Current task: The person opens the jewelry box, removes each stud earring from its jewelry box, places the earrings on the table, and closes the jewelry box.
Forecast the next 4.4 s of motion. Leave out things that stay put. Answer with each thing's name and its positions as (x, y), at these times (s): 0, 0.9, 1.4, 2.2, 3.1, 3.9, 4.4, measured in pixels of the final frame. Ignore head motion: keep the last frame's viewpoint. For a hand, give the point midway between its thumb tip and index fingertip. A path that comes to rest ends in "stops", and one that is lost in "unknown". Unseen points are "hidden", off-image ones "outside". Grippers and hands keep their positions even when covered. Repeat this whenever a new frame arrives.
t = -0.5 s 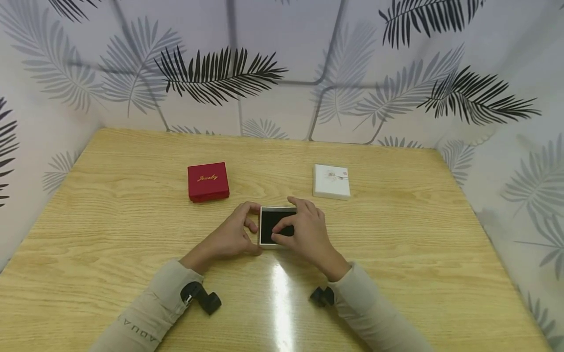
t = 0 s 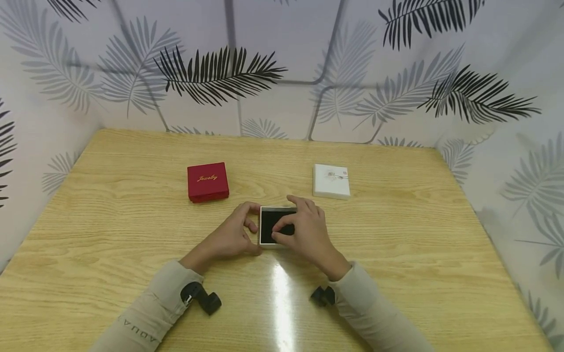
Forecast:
pearl stud earring: (272, 234) (289, 219) (301, 208) (311, 205) (314, 204) stops
right hand: (276, 230) (292, 217) (303, 208) (312, 203) (315, 202) unknown

